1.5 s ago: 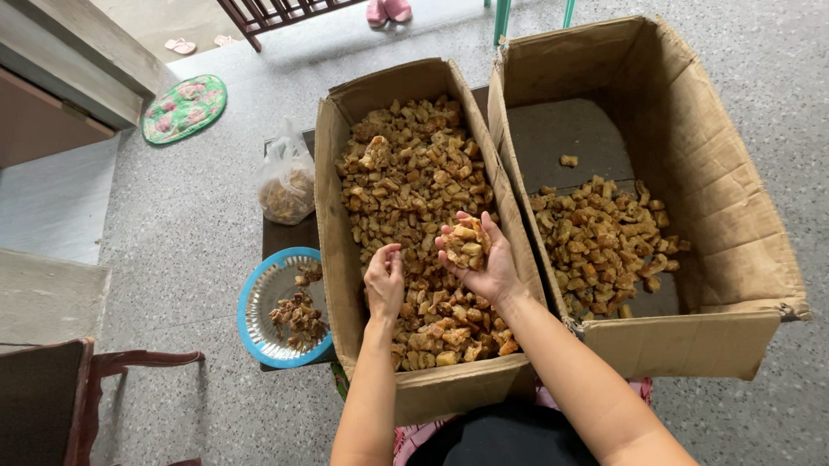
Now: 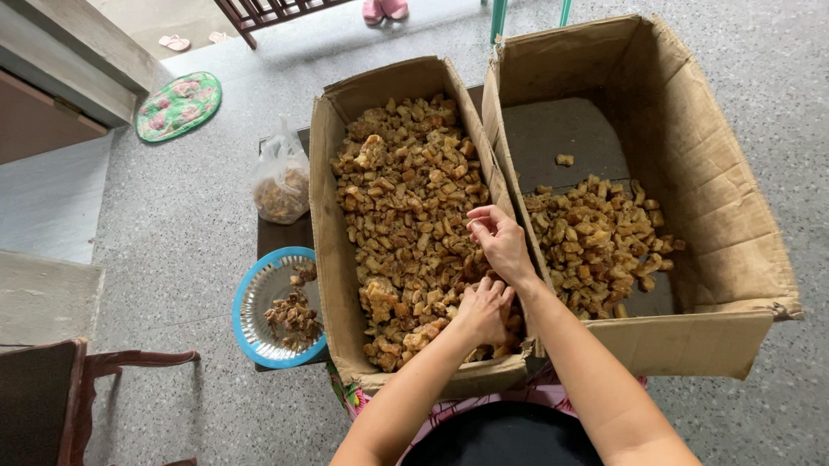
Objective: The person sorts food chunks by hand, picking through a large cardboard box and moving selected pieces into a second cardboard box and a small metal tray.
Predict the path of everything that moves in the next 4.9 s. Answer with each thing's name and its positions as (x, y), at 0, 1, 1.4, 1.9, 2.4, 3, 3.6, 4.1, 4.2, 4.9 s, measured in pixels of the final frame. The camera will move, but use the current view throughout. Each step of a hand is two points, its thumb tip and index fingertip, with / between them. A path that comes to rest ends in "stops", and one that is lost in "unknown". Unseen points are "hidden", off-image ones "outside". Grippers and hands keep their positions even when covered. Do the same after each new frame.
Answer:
left hand: (502, 337)/(508, 283) (437, 239)/(436, 221) (427, 230)/(421, 218) (421, 238)/(424, 232) (410, 234)/(414, 226) (408, 237)/(411, 235) (408, 237)/(410, 229) (433, 240)/(419, 243) (426, 237)/(414, 241) (418, 238)/(432, 227)
right hand: (473, 222)/(469, 217) (470, 210)/(446, 222) (466, 221)/(441, 224) (466, 225)/(452, 225) (461, 219)/(435, 232) (450, 230)/(438, 236) (446, 231)/(430, 247) (448, 230)/(434, 238) (458, 228)/(439, 239) (473, 216)/(454, 227)

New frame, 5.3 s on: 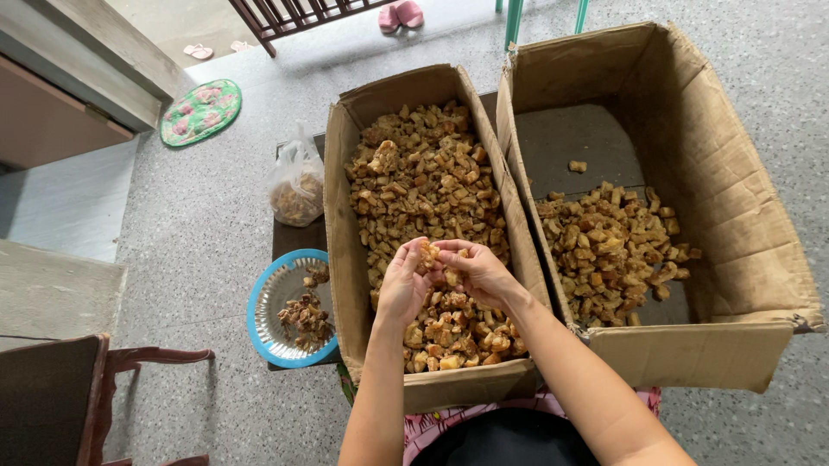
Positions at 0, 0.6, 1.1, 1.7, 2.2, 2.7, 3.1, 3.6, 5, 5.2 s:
handful of fried food chunks: (438, 260) (451, 264) (440, 261) (441, 268) (456, 286) (443, 265) (438, 268) (455, 266) hidden hidden
left hand: (411, 243)/(428, 239) (419, 260)/(426, 239) (424, 257)/(425, 246) (402, 252)/(415, 252) (381, 251)/(390, 247) (429, 255)/(423, 240) (423, 254)/(430, 258) (410, 247)/(419, 247) (457, 306)/(446, 278) (438, 271)/(438, 270)
right hand: (445, 249)/(432, 246) (458, 244)/(449, 235) (442, 254)/(434, 250) (451, 248)/(440, 252) (453, 256)/(439, 276) (452, 239)/(432, 249) (440, 262)/(432, 268) (455, 243)/(442, 245) (476, 217)/(476, 209) (468, 229)/(465, 226)

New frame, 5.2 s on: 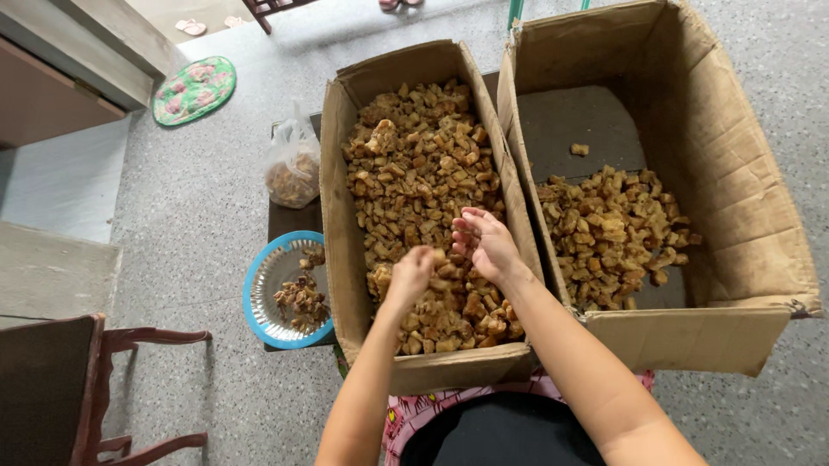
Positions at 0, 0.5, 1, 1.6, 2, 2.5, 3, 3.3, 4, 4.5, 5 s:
handful of fried food chunks: (434, 263) (459, 240) (459, 249) (496, 234) (489, 236) (463, 249) (472, 241) (475, 241) (470, 236) stops
left hand: (436, 254)/(436, 253) (427, 230)/(429, 209) (422, 222)/(420, 193) (489, 282)/(486, 241) (439, 289)/(441, 275) (473, 224)/(474, 206) (453, 215)/(463, 194) (455, 240)/(464, 216) (430, 214)/(446, 216) (481, 259)/(482, 240) (449, 218)/(453, 201)
right hand: (466, 211)/(463, 208) (476, 209)/(446, 217) (486, 204)/(445, 216) (510, 199)/(489, 202) (506, 199)/(481, 203) (488, 200)/(450, 214) (494, 199)/(452, 203) (489, 202)/(452, 205) (488, 204)/(454, 206) (489, 205)/(459, 202) (500, 200)/(463, 200)

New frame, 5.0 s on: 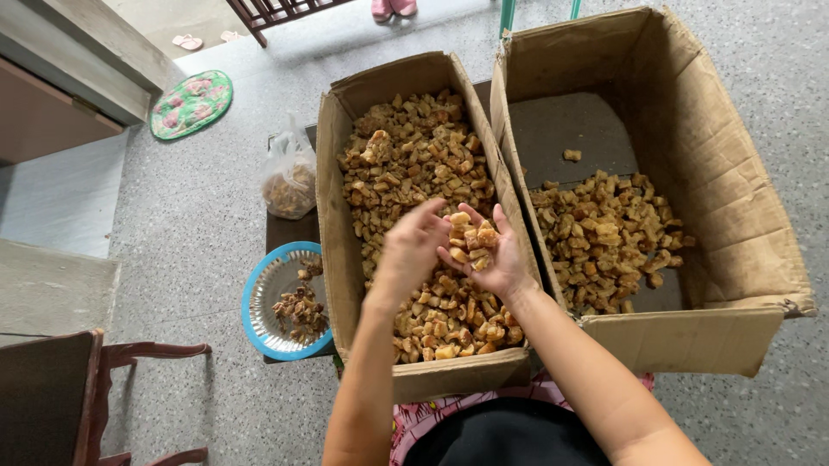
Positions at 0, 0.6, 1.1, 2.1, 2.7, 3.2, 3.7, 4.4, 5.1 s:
handful of fried food chunks: (471, 241) (477, 239) (616, 217) hidden hidden hidden hidden hidden hidden
handful of fried food chunks: hidden hidden hidden (494, 238) (483, 236) (479, 242) (482, 237) (465, 244) (462, 245)
left hand: (448, 226)/(452, 209) (420, 271)/(404, 245) (422, 271)/(415, 259) (483, 318)/(477, 271) (440, 277)/(425, 258) (465, 202)/(479, 211) (463, 214)/(469, 207) (443, 236)/(452, 211) (446, 222)/(441, 214)
right hand: (498, 207)/(462, 208) (496, 202)/(471, 207) (614, 175)/(621, 170) (495, 210)/(488, 218) (497, 204)/(476, 213) (504, 202)/(456, 211) (509, 199)/(466, 204) (473, 216)/(459, 220) (468, 222)/(457, 225)

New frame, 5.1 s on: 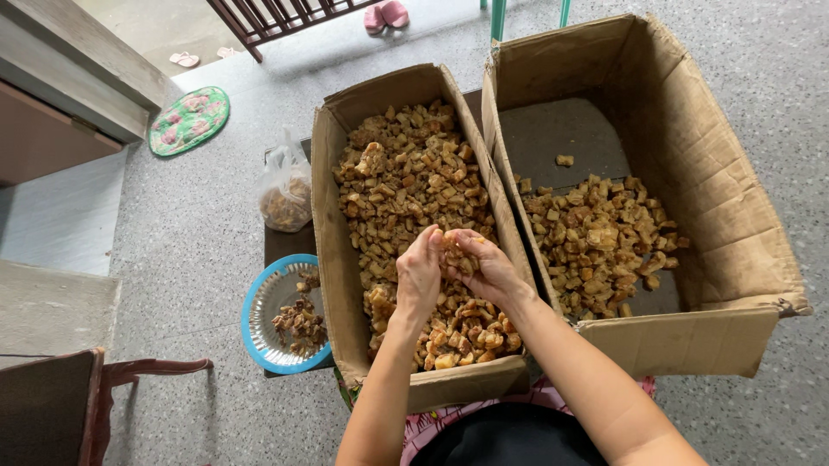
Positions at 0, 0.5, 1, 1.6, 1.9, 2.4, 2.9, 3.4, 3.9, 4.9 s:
handful of fried food chunks: (455, 255) (477, 241) (486, 240) (613, 228) hidden hidden hidden hidden hidden hidden
handful of fried food chunks: hidden hidden hidden hidden hidden hidden (430, 288) (432, 253) (433, 256) (416, 267)
left hand: (438, 233)/(434, 225) (471, 250)/(470, 217) (412, 252)/(414, 247) (508, 330)/(501, 281) (506, 355)/(515, 307) (471, 351)/(481, 308) (428, 272)/(438, 268) (419, 251)/(426, 239) (439, 270)/(425, 251) (393, 253)/(415, 258)
right hand: (460, 232)/(450, 235) (499, 213)/(464, 207) (505, 212)/(474, 213) (627, 191)/(628, 178) (551, 203)/(552, 191) (460, 226)/(455, 224) (455, 234)/(450, 233) (459, 228)/(441, 238) (443, 240)/(437, 236) (458, 235)/(449, 236)

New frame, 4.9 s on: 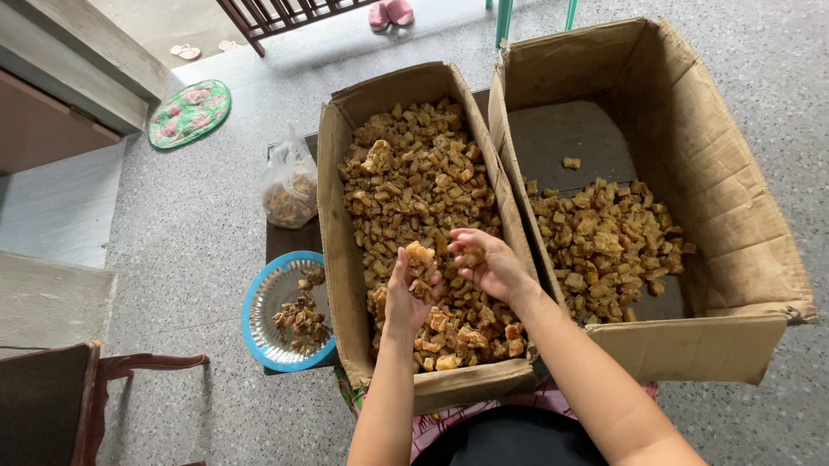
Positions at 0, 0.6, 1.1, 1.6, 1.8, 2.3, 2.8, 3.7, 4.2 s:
handful of fried food chunks: (421, 265) (432, 258) (439, 258) (441, 260) (445, 258) (449, 251) (443, 256) (437, 254) (464, 245)
left hand: (398, 250)/(421, 256) (433, 264)/(422, 239) (431, 258)/(430, 246) (430, 255)/(433, 245) (425, 255)/(433, 249) (417, 253)/(419, 255) (428, 256)/(433, 247) (420, 254)/(430, 246) (453, 245)/(459, 233)
right hand: (464, 233)/(455, 235) (449, 245)/(439, 238) (446, 244)/(436, 246) (445, 250)/(437, 245) (441, 255)/(434, 247) (455, 240)/(443, 238) (448, 249)/(440, 247) (446, 245)/(432, 249) (485, 215)/(451, 224)

